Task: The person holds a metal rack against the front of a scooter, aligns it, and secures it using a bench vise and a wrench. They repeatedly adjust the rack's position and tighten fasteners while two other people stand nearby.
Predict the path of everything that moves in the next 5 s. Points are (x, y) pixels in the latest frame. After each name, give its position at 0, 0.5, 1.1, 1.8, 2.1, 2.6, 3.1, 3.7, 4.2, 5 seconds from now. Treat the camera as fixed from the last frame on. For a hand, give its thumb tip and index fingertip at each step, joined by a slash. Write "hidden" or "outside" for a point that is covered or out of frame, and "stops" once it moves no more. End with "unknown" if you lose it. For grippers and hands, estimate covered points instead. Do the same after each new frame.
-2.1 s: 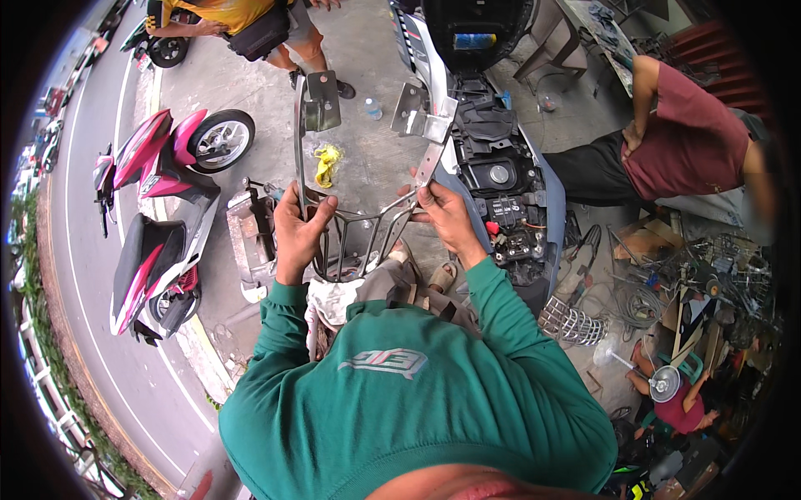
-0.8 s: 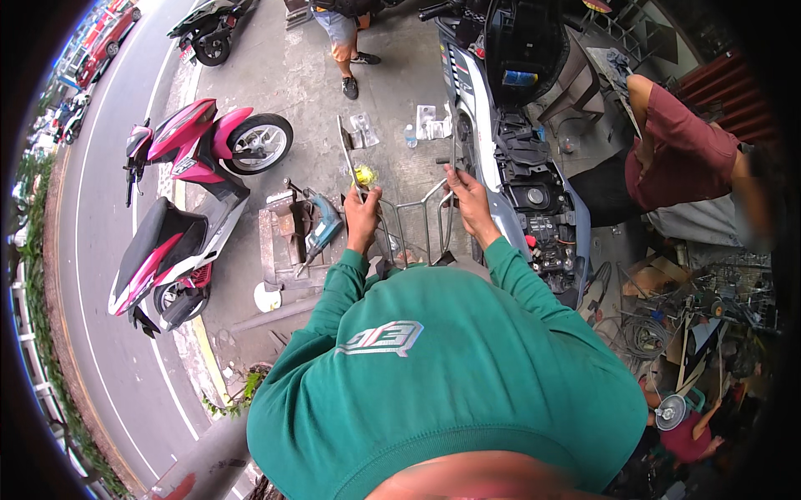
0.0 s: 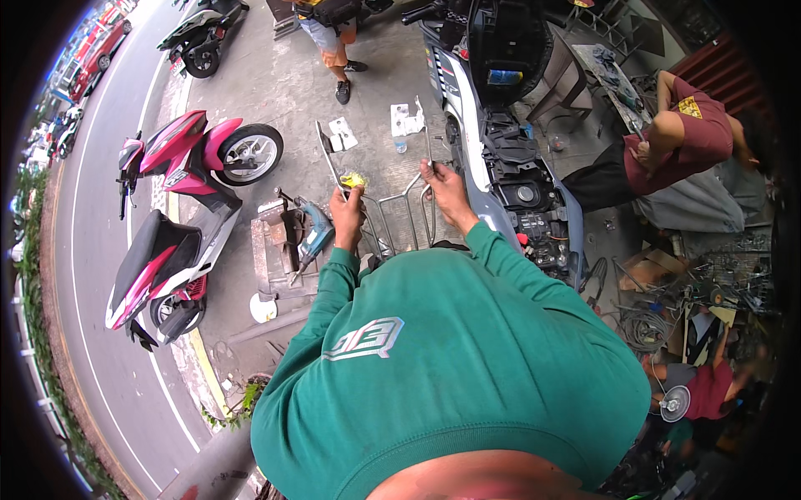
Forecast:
metal scooter rack: (392, 204) (395, 205) (397, 203) (401, 205) (400, 203) (400, 200) (397, 201) (401, 202) stops
left hand: (360, 185)/(358, 187) (364, 185)/(362, 187) (364, 184)/(365, 188) (370, 184)/(366, 189) (371, 183)/(368, 189) (369, 182)/(366, 186) (367, 184)/(365, 187) (370, 178)/(372, 189) (381, 178)/(379, 186) (381, 179)/(376, 185)
right hand: (424, 166)/(420, 172) (426, 168)/(422, 171) (427, 173)/(425, 169) (428, 174)/(427, 171) (427, 174)/(427, 170) (425, 174)/(438, 162) (423, 176)/(444, 153) (431, 168)/(455, 138) (443, 134)/(457, 104) (472, 114)/(470, 106)

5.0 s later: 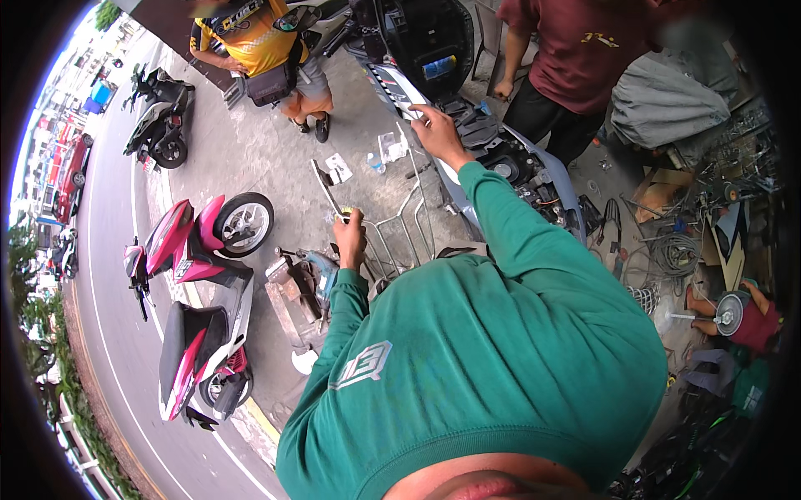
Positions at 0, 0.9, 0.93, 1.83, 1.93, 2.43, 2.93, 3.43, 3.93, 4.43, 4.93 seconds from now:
metal scooter rack: (389, 222) (400, 223) (400, 223) (404, 225) (402, 226) (408, 224) (409, 224) (408, 224) (397, 227) (370, 233) (319, 249)
left hand: (358, 211)/(356, 218) (369, 206)/(366, 215) (370, 206)/(367, 215) (379, 205)/(375, 215) (379, 205)/(374, 214) (382, 204)/(379, 215) (383, 204)/(381, 216) (381, 206)/(379, 217) (368, 211)/(368, 219) (337, 217)/(338, 222) (282, 232)/(283, 237)
right hand: (414, 119)/(412, 112) (432, 157)/(429, 141) (432, 159)/(430, 142) (355, 171)/(350, 150) (359, 181)/(354, 160) (362, 163)/(358, 145) (415, 161)/(420, 151) (421, 157)/(427, 155) (424, 210)/(421, 219) (382, 208)/(381, 220) (314, 230)/(322, 245)

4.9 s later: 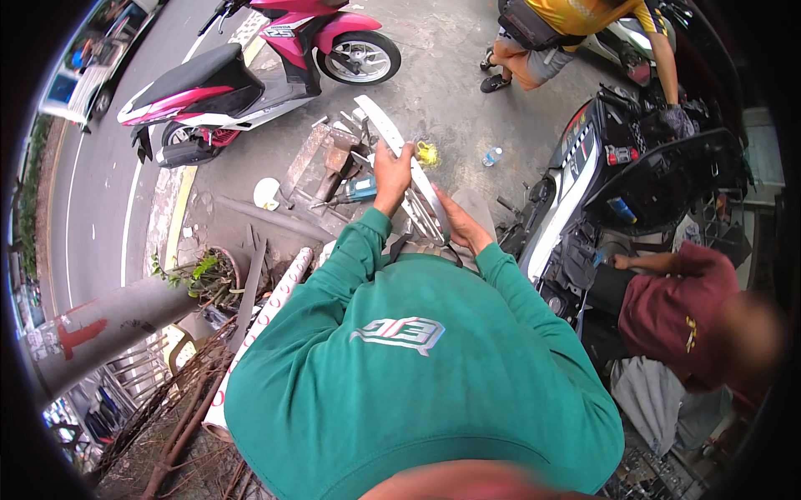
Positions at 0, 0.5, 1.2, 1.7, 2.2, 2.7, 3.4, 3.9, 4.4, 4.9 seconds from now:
metal scooter rack: (417, 194) (376, 105) (327, 139) (306, 161) (312, 141) (301, 138) (299, 133) (357, 130) (355, 132) (350, 130)
left hand: (410, 143)/(402, 143) (332, 108)/(341, 105) (310, 176)/(311, 171) (307, 195)/(304, 187) (312, 178)/(311, 169) (297, 169)/(297, 166) (288, 150)/(291, 156) (361, 159)/(356, 161) (362, 163)/(356, 163) (352, 154)/(347, 159)
right hand: (438, 186)/(419, 190) (408, 97)/(411, 100) (331, 110)/(329, 116) (293, 134)/(295, 143) (303, 112)/(312, 116) (289, 117)/(300, 114) (301, 123)/(307, 131) (372, 110)/(375, 112) (376, 113)/(377, 112) (368, 109)/(367, 112)

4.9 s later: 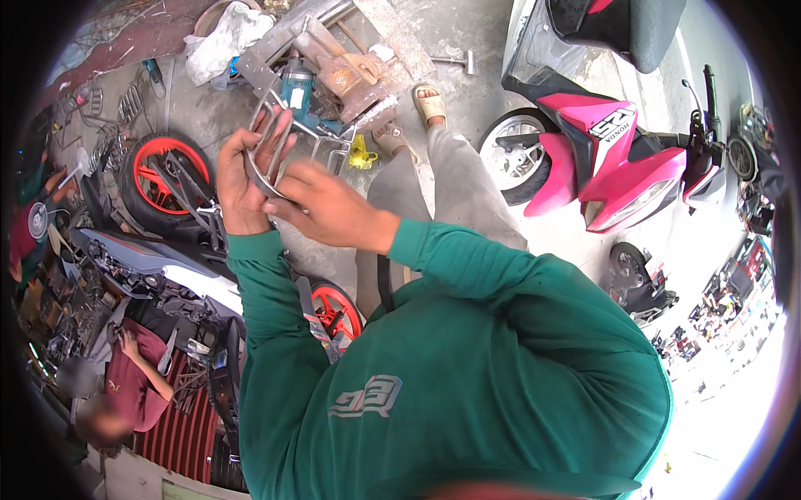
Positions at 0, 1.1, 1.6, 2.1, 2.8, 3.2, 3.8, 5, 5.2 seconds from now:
metal scooter rack: (290, 144) (294, 140) (293, 139) (300, 131) (283, 143) (280, 146) (267, 162) (312, 124) (314, 121)
bench vise handle bar: (388, 135) (370, 172) (413, 146) (407, 132) (409, 141) hidden hidden hidden hidden
left hand: (254, 136)/(269, 116) (236, 127)/(260, 107) (241, 135)/(248, 117) (251, 119)/(257, 104) (227, 143)/(237, 122) (223, 150)/(232, 129) (230, 169)/(233, 145) (275, 128)/(276, 110) (271, 121)/(276, 102)
right hand: (279, 205)/(289, 193) (364, 166)/(359, 173) (405, 164)/(405, 144) (430, 149)/(428, 147) (412, 149)/(415, 152) (383, 104)/(388, 94) (389, 106)/(389, 96) (404, 116)/(399, 112) (399, 138)/(397, 124)

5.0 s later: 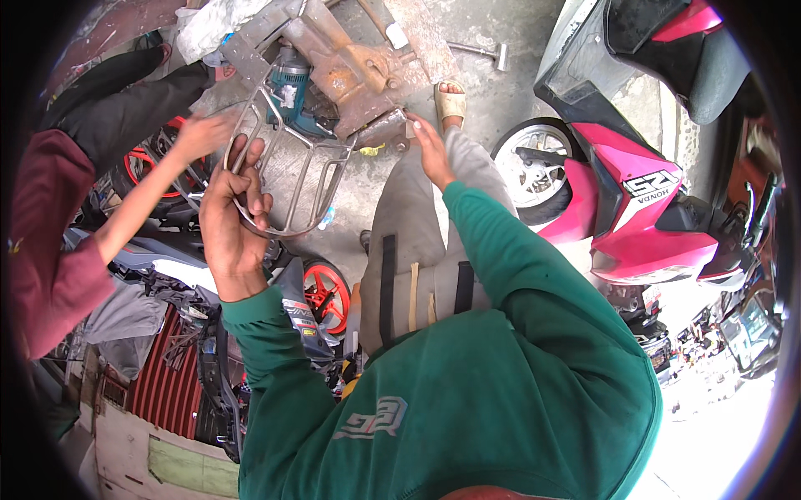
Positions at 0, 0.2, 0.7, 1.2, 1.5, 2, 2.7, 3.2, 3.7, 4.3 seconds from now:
metal scooter rack: (290, 162) (293, 157) (291, 154) (288, 144) (267, 169) (264, 200) (265, 207) (243, 191) (257, 182) (280, 194)
bench vise handle bar: hidden hidden (372, 185) (429, 146) (371, 185) (402, 148) stops
left hand: (242, 176)/(247, 139) (237, 166)/(247, 129) (234, 165)/(244, 129) (240, 152)/(248, 122) (215, 179)/(224, 146) (214, 227)/(221, 173) (200, 239)/(212, 174) (164, 202)/(191, 151) (193, 207)/(202, 163) (215, 218)/(221, 185)
right hand: (414, 125)/(410, 116) (407, 143)/(407, 125) (374, 166)/(369, 169) (434, 155)/(442, 160) (362, 194)/(372, 190) (380, 127)/(392, 111) (378, 138)/(404, 115) (319, 173)/(289, 191) (330, 170)/(304, 192) (329, 177)/(308, 191)

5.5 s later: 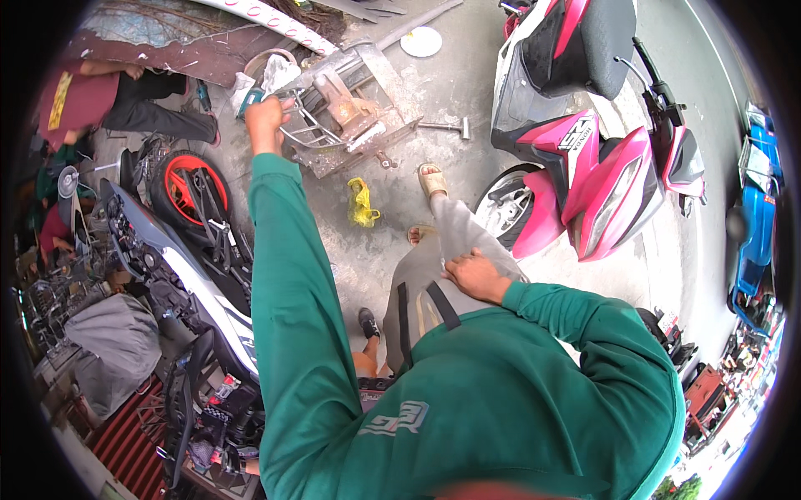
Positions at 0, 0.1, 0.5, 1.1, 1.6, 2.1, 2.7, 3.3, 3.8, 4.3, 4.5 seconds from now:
metal scooter rack: (307, 120) (310, 117) (315, 111) (312, 97) (306, 95) (303, 90) (315, 89) (313, 94) (287, 105) (299, 118) (298, 120)
left hand: (274, 97)/(279, 98) (279, 95)/(282, 95) (290, 88)/(289, 88) (312, 83)/(303, 91) (303, 83)/(309, 86) (305, 82)/(301, 88) (296, 98)/(288, 103) (295, 102)/(292, 105) (288, 107)/(269, 112) (291, 93)/(297, 106) (287, 97)/(293, 110)
right hand: (444, 285)/(453, 276) (438, 288)/(449, 283) (424, 289)/(430, 280) (290, 81)/(296, 92) (307, 79)/(298, 88) (310, 68)/(317, 71) (310, 69)/(319, 80) (324, 76)/(331, 85) (297, 88)/(285, 112) (292, 136)/(292, 104) (297, 140)/(296, 109)

